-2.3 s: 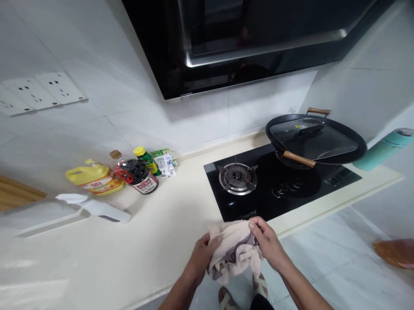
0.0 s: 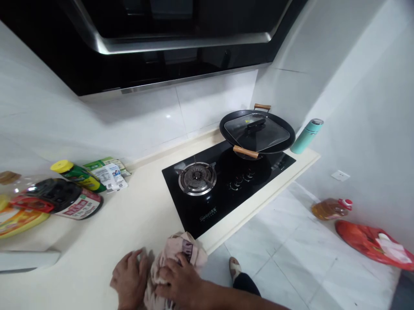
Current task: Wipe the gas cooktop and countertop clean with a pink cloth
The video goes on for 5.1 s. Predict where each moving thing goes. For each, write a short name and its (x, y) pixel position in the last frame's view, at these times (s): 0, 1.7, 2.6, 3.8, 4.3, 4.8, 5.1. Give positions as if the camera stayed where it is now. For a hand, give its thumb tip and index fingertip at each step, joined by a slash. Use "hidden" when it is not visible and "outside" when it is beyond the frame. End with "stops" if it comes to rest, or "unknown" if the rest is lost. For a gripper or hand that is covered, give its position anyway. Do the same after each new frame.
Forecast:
pink cloth: (176, 263) (276, 178) (234, 208) (218, 158) (215, 154) (226, 172) (224, 181)
left hand: (141, 256)/(141, 252) (197, 237)/(189, 229) (199, 237)/(194, 229) stops
right hand: (163, 305)/(158, 288) (265, 179)/(261, 172) (235, 215)/(226, 209) (211, 155)/(209, 154) (211, 153)/(210, 151) (225, 174)/(223, 170) (222, 186)/(218, 183)

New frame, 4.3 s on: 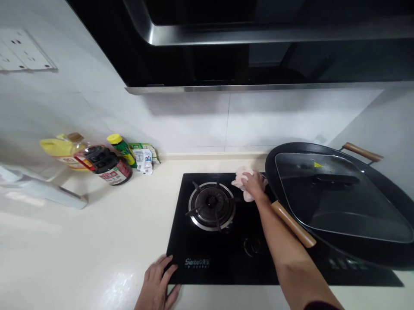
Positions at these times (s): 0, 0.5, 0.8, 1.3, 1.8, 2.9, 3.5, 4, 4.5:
pink cloth: (248, 183) (251, 215) (241, 226) (268, 238) (300, 251) (261, 238) outside (320, 271) hidden
left hand: (176, 281)/(177, 267) (179, 280)/(178, 265) (178, 278)/(176, 263) (178, 277)/(176, 262) stops
right hand: (244, 179)/(244, 174) (247, 217)/(247, 209) (235, 233)/(232, 224) unknown

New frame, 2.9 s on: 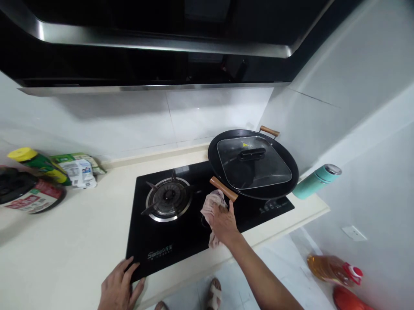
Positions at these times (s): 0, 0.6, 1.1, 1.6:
pink cloth: (214, 214) (247, 253) (256, 222) hidden
right hand: (209, 213)/(213, 204) (258, 247)/(250, 233) (241, 216)/(248, 205) unknown

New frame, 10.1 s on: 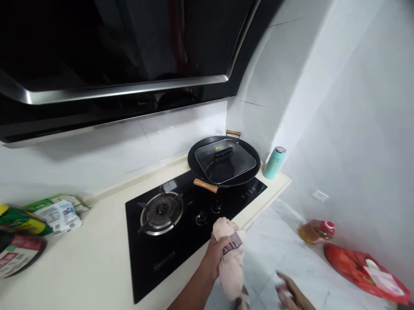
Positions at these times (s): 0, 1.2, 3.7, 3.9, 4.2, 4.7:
pink cloth: (230, 254) (183, 269) (132, 208) (125, 233) (109, 291) (114, 296)
left hand: (232, 237)/(228, 226) (126, 301)/(122, 296) outside/(124, 307) outside/(120, 309) outside outside

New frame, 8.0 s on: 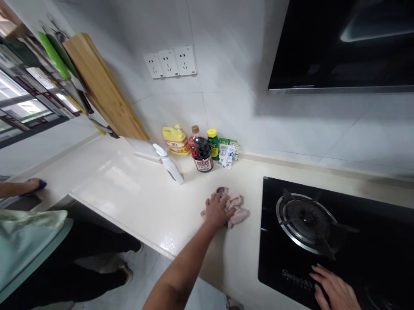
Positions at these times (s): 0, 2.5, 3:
pink cloth: (226, 208) outside outside
left hand: (234, 210)/(229, 198) outside outside
right hand: (317, 288)/(311, 277) outside outside

